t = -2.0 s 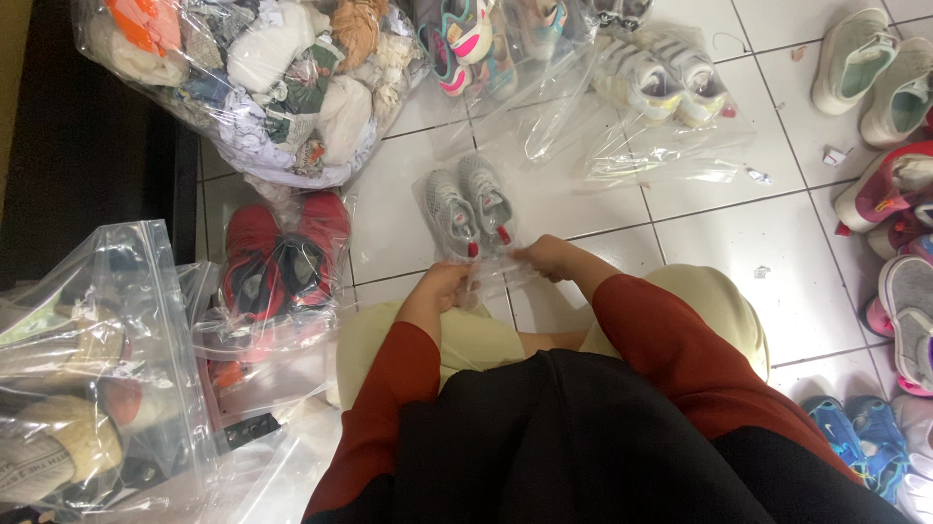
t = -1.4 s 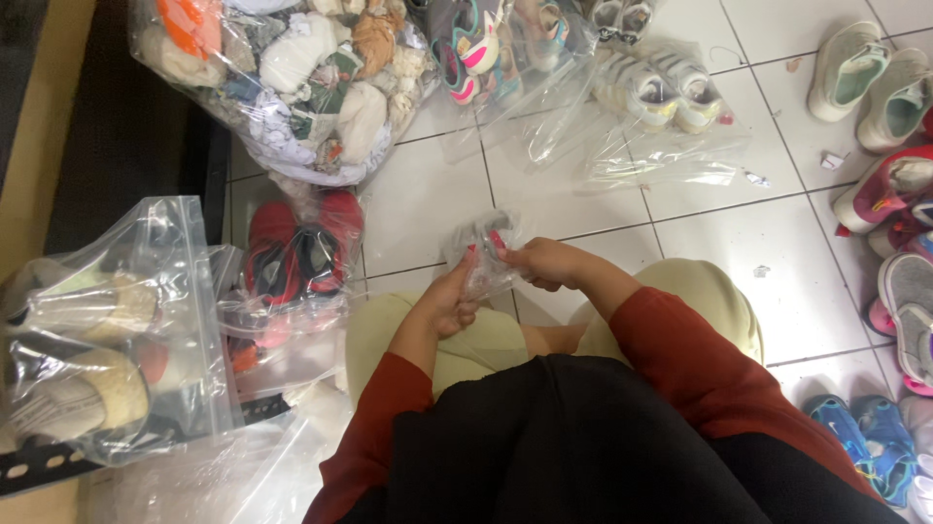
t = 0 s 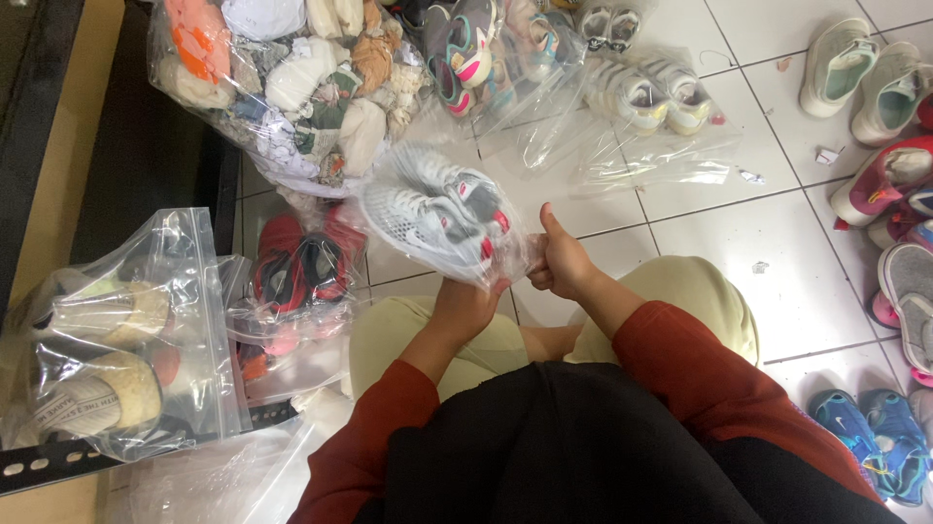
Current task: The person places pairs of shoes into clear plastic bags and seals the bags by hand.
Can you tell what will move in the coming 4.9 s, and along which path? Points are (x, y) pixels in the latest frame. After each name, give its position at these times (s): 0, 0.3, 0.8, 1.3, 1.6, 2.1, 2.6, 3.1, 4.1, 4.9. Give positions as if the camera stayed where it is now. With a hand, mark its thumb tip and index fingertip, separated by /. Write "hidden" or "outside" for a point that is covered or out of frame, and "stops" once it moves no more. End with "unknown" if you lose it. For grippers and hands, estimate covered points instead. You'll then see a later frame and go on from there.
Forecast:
grey sneakers in a clear plastic bag: (440, 215) (484, 181) (586, 301) (519, 278) (488, 240) (495, 262) (491, 284) (497, 265) (495, 284) (508, 292)
left hand: (510, 277)/(499, 253) (493, 267)/(492, 242) (487, 252)/(503, 235) (475, 209)/(479, 202) (462, 217)/(468, 218) (469, 263)/(472, 269) (474, 290)/(464, 267) (499, 294)/(482, 271) (490, 266)/(497, 239) (499, 278)/(510, 262)
right hand: (545, 202)/(532, 252) (526, 220)/(532, 248) (527, 208)/(530, 230) (509, 213)/(533, 210) (505, 243)/(517, 230) (501, 251)/(516, 246) (486, 284)/(481, 274) (487, 304)/(482, 291) (504, 279)/(501, 275) (490, 273)/(482, 254)

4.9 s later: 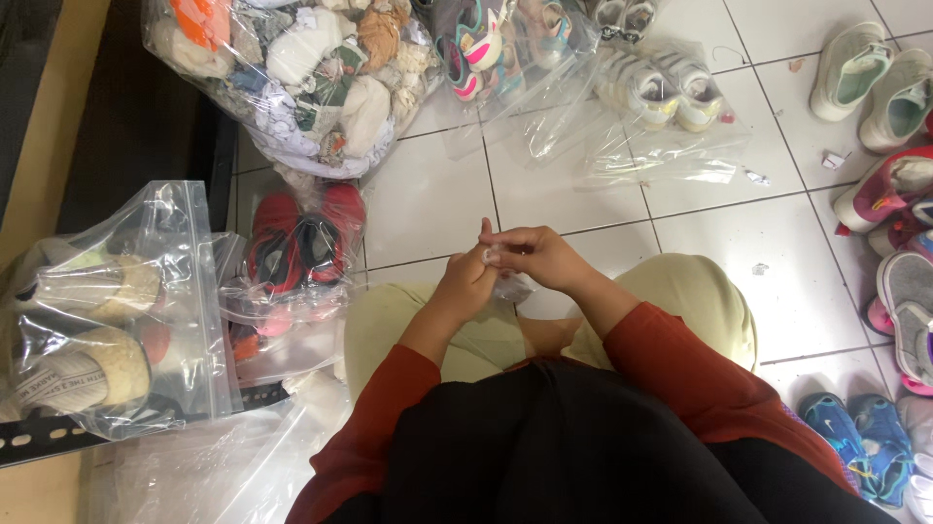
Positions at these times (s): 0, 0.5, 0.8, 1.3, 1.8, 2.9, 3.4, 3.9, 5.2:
grey sneakers in a clear plastic bag: (506, 279) (485, 271) (473, 268) (492, 268) (506, 266) (500, 254) (499, 250) (499, 252) (504, 269)
left hand: (498, 265)/(509, 249) (475, 229)/(484, 222) (469, 228)/(476, 228) (490, 235)/(493, 218) (501, 241)/(501, 217) (505, 269)/(513, 264) (496, 278)/(507, 269) (488, 273)/(498, 261) (495, 249)/(500, 262)
right hand: (489, 260)/(481, 240) (486, 242)/(487, 236) (475, 267)/(468, 259) (486, 252)/(493, 234) (498, 242)/(501, 243) (513, 233)/(508, 226) (513, 226)/(513, 217) (510, 242)/(510, 233) (505, 233)/(505, 236)

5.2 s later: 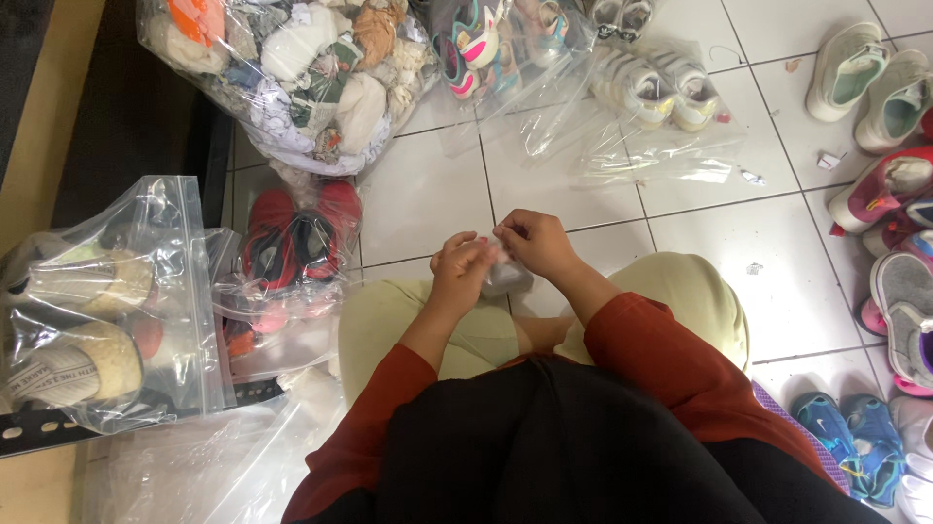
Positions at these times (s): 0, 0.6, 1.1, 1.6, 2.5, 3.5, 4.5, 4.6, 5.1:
grey sneakers in a clear plastic bag: (500, 268) (497, 272) (500, 269) (496, 271) (507, 275) (501, 270) (488, 257) stops
left hand: (492, 248)/(496, 261) (490, 239)/(493, 238) (486, 244)/(490, 230) (488, 252)/(489, 244) (487, 248)/(492, 237) (490, 242)/(495, 239) (481, 246)/(483, 234) (479, 249)/(484, 235) (478, 245)/(483, 243)
right hand: (502, 232)/(501, 235) (488, 233)/(487, 228) (492, 240)/(491, 234) (479, 241)/(482, 238) (494, 243)/(493, 243) (495, 253)/(490, 228) (496, 238)/(487, 234) (494, 240)/(487, 235) (488, 250)/(482, 241)

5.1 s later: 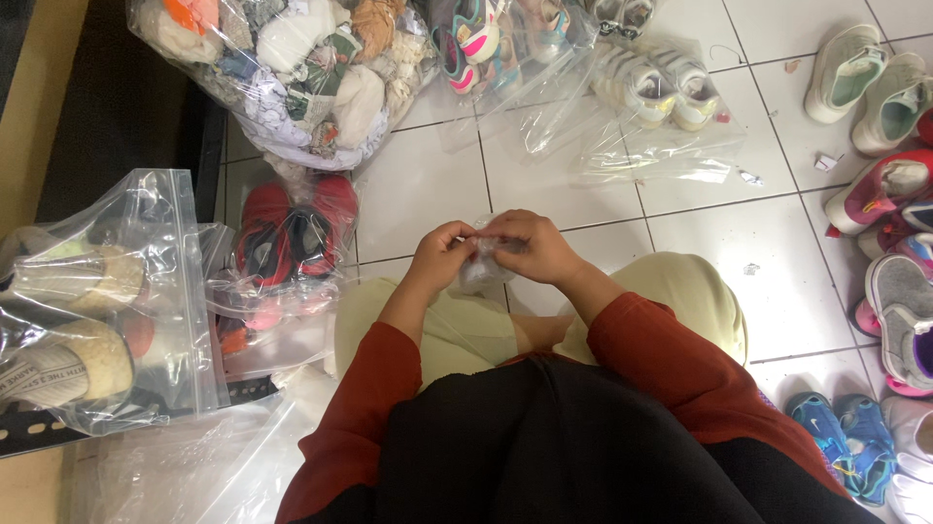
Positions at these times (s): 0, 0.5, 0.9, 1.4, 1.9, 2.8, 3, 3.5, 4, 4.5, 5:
grey sneakers in a clear plastic bag: (483, 258) (471, 249) (473, 243) (481, 248) (481, 246) (515, 217) (543, 175) (722, 134) (723, 59) (656, 36) (656, 36)
left hand: (477, 244)/(482, 241) (450, 229)/(448, 226) (459, 235)/(457, 234) (477, 235)/(472, 237) (473, 234)/(468, 234) (524, 277)/(475, 238) (530, 289)/(493, 252) (531, 334)/(524, 313) (540, 337)/(517, 322) (521, 328)/(511, 326) (524, 325)/(516, 323)
right hand: (488, 248)/(482, 239) (485, 242)/(489, 242) (474, 236)/(494, 228) (487, 226)/(504, 242) (487, 235)/(501, 244) (517, 214)/(538, 194) (575, 171)/(577, 166) (760, 143)/(749, 144) (752, 91)/(739, 81) (678, 90)/(687, 105) (668, 84)/(687, 85)

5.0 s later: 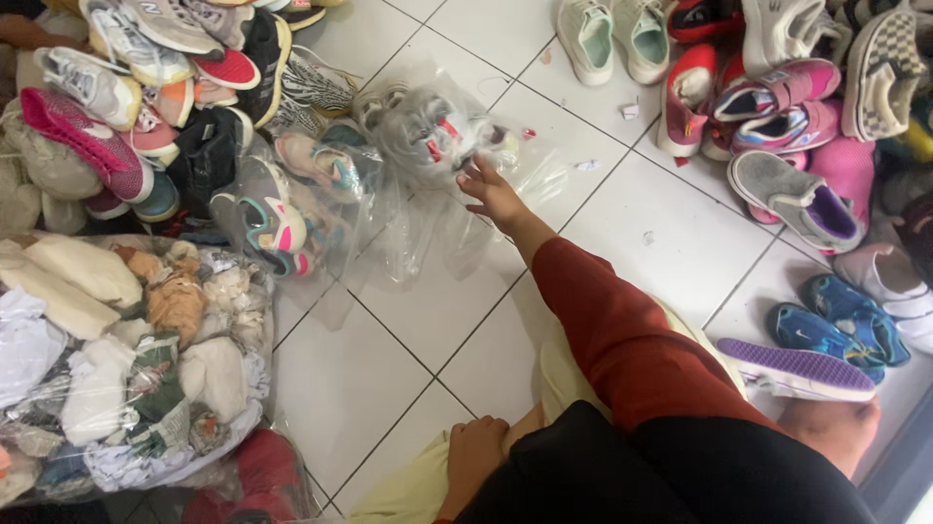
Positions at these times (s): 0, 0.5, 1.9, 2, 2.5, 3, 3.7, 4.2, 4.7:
pair of cream velcro sneakers with red heels: hidden outside outside outside (787, 186) (428, 358) (439, 374) (439, 384) (439, 384)
left hand: (511, 440)/(505, 438) (532, 431)/(510, 436) (525, 439)/(505, 443) (521, 439)/(500, 441) (524, 442)/(504, 445) (511, 446)/(503, 435) (500, 478)/(491, 469) outside outside
right hand: (458, 179)/(477, 156) (610, 218)/(610, 206) outside outside (705, 254)/(737, 229) (433, 417)/(443, 384) (476, 427)/(455, 401) (489, 429)/(471, 409) (496, 422)/(474, 400)

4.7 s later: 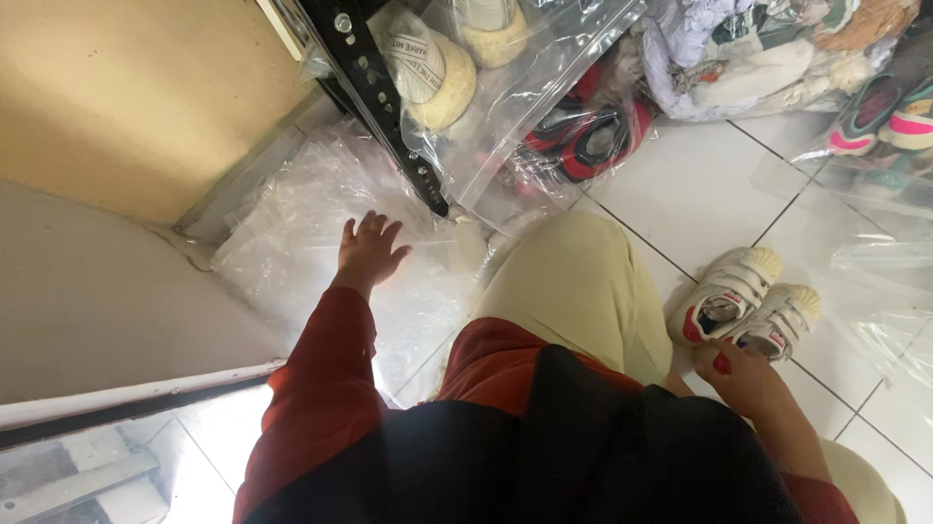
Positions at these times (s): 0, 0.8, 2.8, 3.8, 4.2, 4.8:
empty clear zip bag: hidden (344, 258) (337, 260) (248, 146) (707, 227) (811, 254)
left hand: (408, 244)/(397, 222) (399, 229)/(383, 245) (381, 225)/(367, 231) (336, 216)/(335, 196) (829, 360)/(793, 352) (699, 253)/(693, 230)

